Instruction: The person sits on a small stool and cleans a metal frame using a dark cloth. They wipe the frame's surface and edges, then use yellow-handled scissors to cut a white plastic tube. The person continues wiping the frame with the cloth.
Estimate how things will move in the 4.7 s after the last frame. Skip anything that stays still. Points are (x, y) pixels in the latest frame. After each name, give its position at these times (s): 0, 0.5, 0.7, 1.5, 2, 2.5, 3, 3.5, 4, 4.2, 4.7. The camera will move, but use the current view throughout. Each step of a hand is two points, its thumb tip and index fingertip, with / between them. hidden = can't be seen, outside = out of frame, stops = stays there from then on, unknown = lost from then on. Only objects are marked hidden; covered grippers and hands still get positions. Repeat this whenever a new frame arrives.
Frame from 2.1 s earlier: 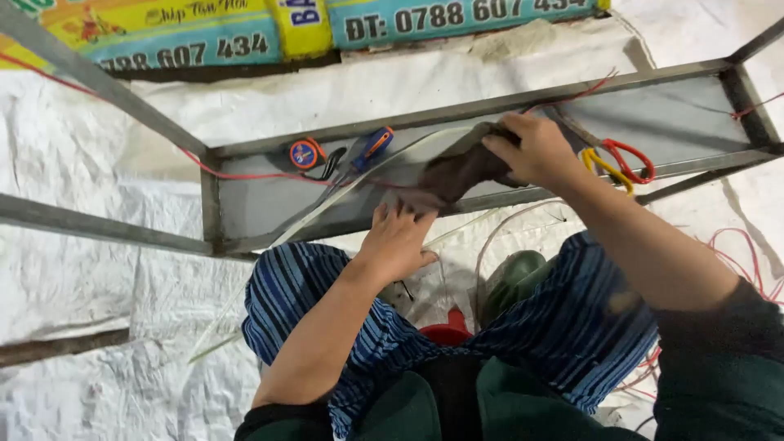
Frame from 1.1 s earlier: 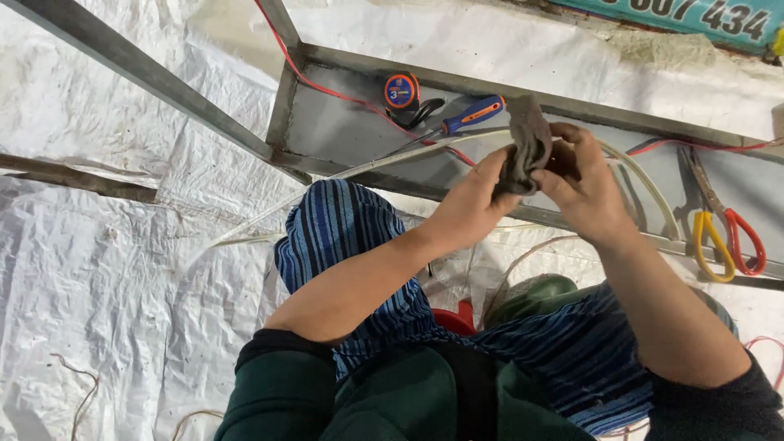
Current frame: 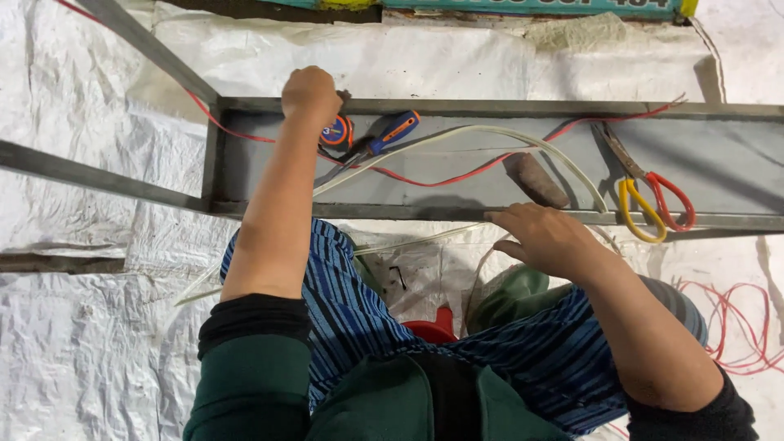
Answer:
dark grey-brown cloth: (341, 98) (427, 103) (398, 101) (440, 100) (513, 94) (379, 71) (361, 67) (369, 74) (366, 71) (366, 72) (361, 76)
scissors with yellow and red handles: (638, 180) (638, 180) (638, 180) (638, 180) (634, 174) (662, 169) (545, 141) (495, 132) (548, 129) (547, 131) (654, 132)
left hand: (332, 99)/(322, 103) (424, 114)/(414, 110) (376, 107)/(364, 110) (417, 103)/(421, 102) (503, 106)/(500, 102) (361, 62)/(353, 54) (343, 65)/(351, 39) (351, 66)/(363, 46) (349, 65)/(358, 44) (347, 62)/(358, 43) (345, 66)/(352, 45)
right hand: (500, 247)/(490, 216) (506, 245)/(506, 226) (528, 236)/(525, 203) (546, 225)/(555, 197) (621, 201)/(653, 171) (649, 183)/(688, 161) (533, 178)/(550, 130) (481, 167)/(492, 119) (531, 164)/(551, 119) (527, 168)/(553, 125) (611, 156)/(659, 124)

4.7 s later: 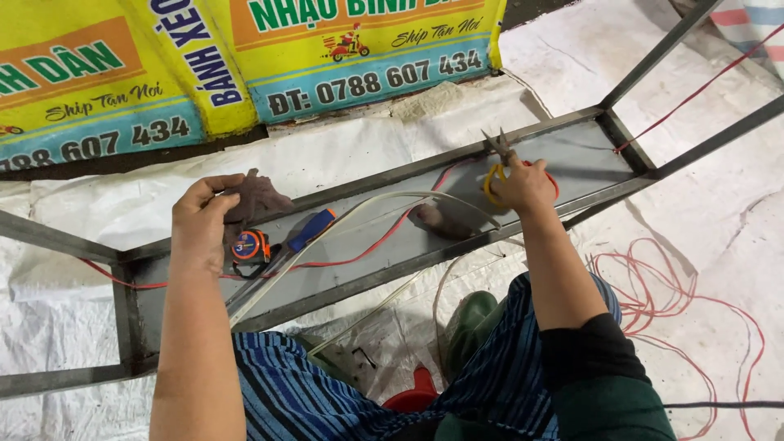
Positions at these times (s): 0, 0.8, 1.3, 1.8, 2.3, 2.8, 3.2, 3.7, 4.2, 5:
dark grey-brown cloth: (256, 200) (260, 195) (259, 196) (255, 195) (251, 193) (247, 196) (264, 230) (327, 170) (394, 170) (279, 203)
scissors with yellow and red handles: (508, 162) (432, 189) (423, 188) (442, 177) (458, 169) (460, 177) (507, 161) (513, 153) (508, 153) (506, 152)
left hand: (238, 197)/(239, 178) (246, 195)/(249, 177) (242, 195)/(247, 178) (237, 195)/(240, 178) (232, 192)/(236, 177) (227, 198)/(227, 179) (239, 233)/(236, 216) (322, 175)/(312, 159) (388, 181)/(388, 171) (270, 208)/(270, 209)
right hand: (488, 189)/(509, 155) (428, 220)/(433, 182) (418, 217)/(418, 180) (435, 198)/(446, 170) (448, 191)/(463, 163) (446, 195)/(461, 169) (501, 182)/(509, 157) (507, 175)/(513, 154) (500, 178)/(510, 152) (503, 175)/(506, 152)

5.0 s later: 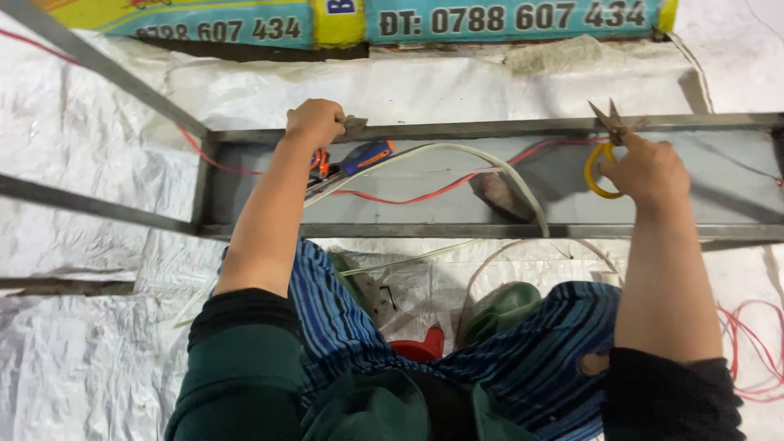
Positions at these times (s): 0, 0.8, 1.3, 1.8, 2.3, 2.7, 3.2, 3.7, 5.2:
dark grey-brown cloth: (350, 126) (296, 125) (298, 121) (301, 117) (355, 114) (400, 111) (457, 108) (342, 123) (423, 138)
scissors with yellow and red handles: (616, 137) (617, 132) (611, 131) (616, 132) (614, 132) (612, 131) (611, 133) (616, 134) (552, 152)
left hand: (341, 128)/(341, 130) (293, 127)/(290, 124) (229, 139)/(229, 138) (285, 110)/(284, 112) (288, 135)/(291, 139) (349, 122)/(350, 126) (440, 129)/(452, 133) (332, 126)/(328, 132) (408, 142)/(405, 139)
right hand: (600, 165)/(617, 139) (600, 159)/(623, 137) (592, 156)/(617, 137) (597, 156)/(626, 142) (594, 154)/(622, 138) (595, 157)/(620, 136) (596, 156)/(616, 137) (602, 161)/(622, 130) (540, 181)/(561, 149)

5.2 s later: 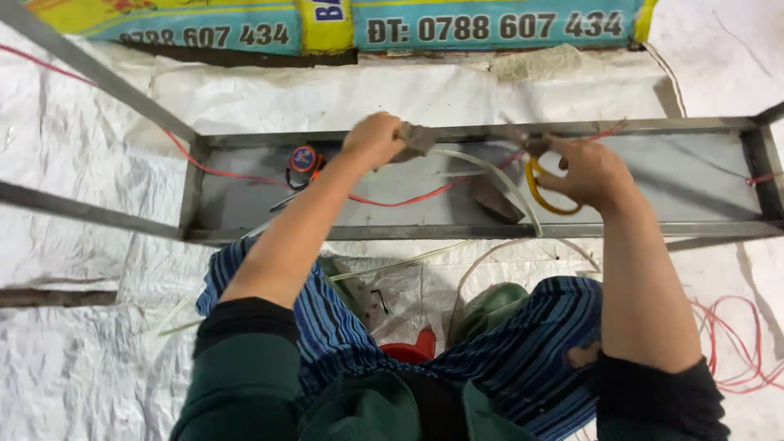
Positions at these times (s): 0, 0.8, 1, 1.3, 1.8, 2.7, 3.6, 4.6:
dark grey-brown cloth: (414, 140) (385, 177) (402, 172) (449, 124) (442, 136) (473, 118) (585, 125) (665, 109)
scissors with yellow and red handles: (539, 152) (433, 197) (440, 190) stops
left hand: (399, 144)/(396, 141) (376, 166)/(374, 153) (395, 170)/(388, 146) (379, 160)/(361, 129) (365, 166)/(358, 138) (380, 182)/(382, 156) (370, 230)/(376, 203) (340, 257)/(348, 225)
right hand: (529, 181)/(547, 150) (431, 195)/(432, 171) (392, 202)/(396, 167) (444, 142)/(449, 124) (446, 146)/(448, 133) (474, 122)/(472, 124) (600, 122)/(598, 125) (677, 110)/(673, 115)

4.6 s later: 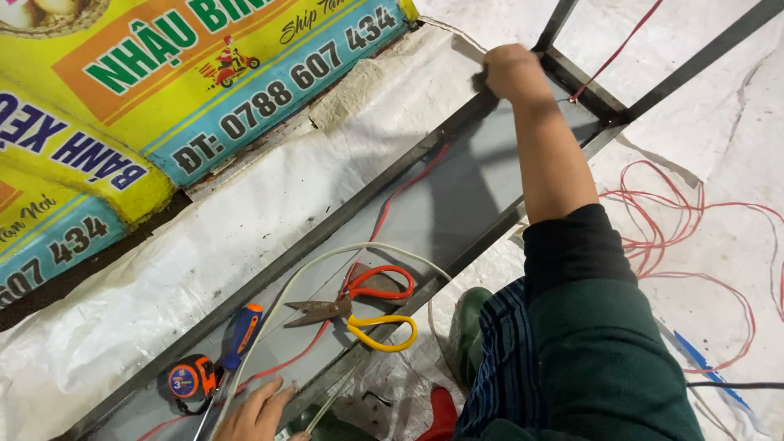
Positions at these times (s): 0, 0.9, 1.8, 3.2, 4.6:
dark grey-brown cloth: (481, 81) (410, 133) (479, 75) (311, 224) (314, 226)
left hand: (310, 430)/(295, 387) (316, 421)/(302, 374) (312, 424)/(299, 382) (322, 421)/(311, 383) (331, 397)/(350, 378)
right hand: (491, 77)/(491, 80) (414, 128)/(415, 120) (507, 77)/(496, 68) (327, 223)/(312, 210) (309, 230)/(307, 216)

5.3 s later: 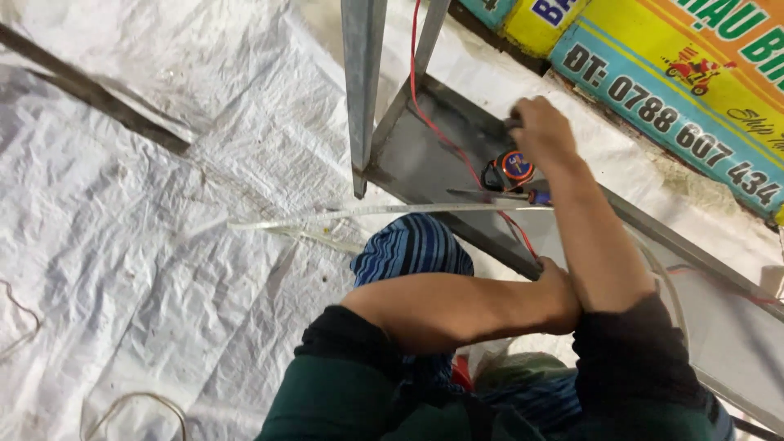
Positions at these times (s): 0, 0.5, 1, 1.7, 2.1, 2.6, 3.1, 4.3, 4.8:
dark grey-brown cloth: (513, 124) (434, 85) (505, 121) (532, 132) (675, 229) (636, 198) (723, 266) hidden hidden
left hand: (559, 328)/(573, 302) (557, 315)/(565, 298) (556, 317)/(557, 307) (574, 319)/(570, 315) (576, 316)/(572, 320) (574, 323)/(579, 311) (564, 333)/(578, 309) (562, 311)/(577, 279) (563, 303)/(573, 274)
right hand: (515, 134)/(514, 118) (444, 95)/(436, 89) (512, 124)/(519, 131) (535, 148)/(533, 138) (688, 236)/(673, 225) (642, 212)/(639, 210) (749, 275)/(747, 265) unknown

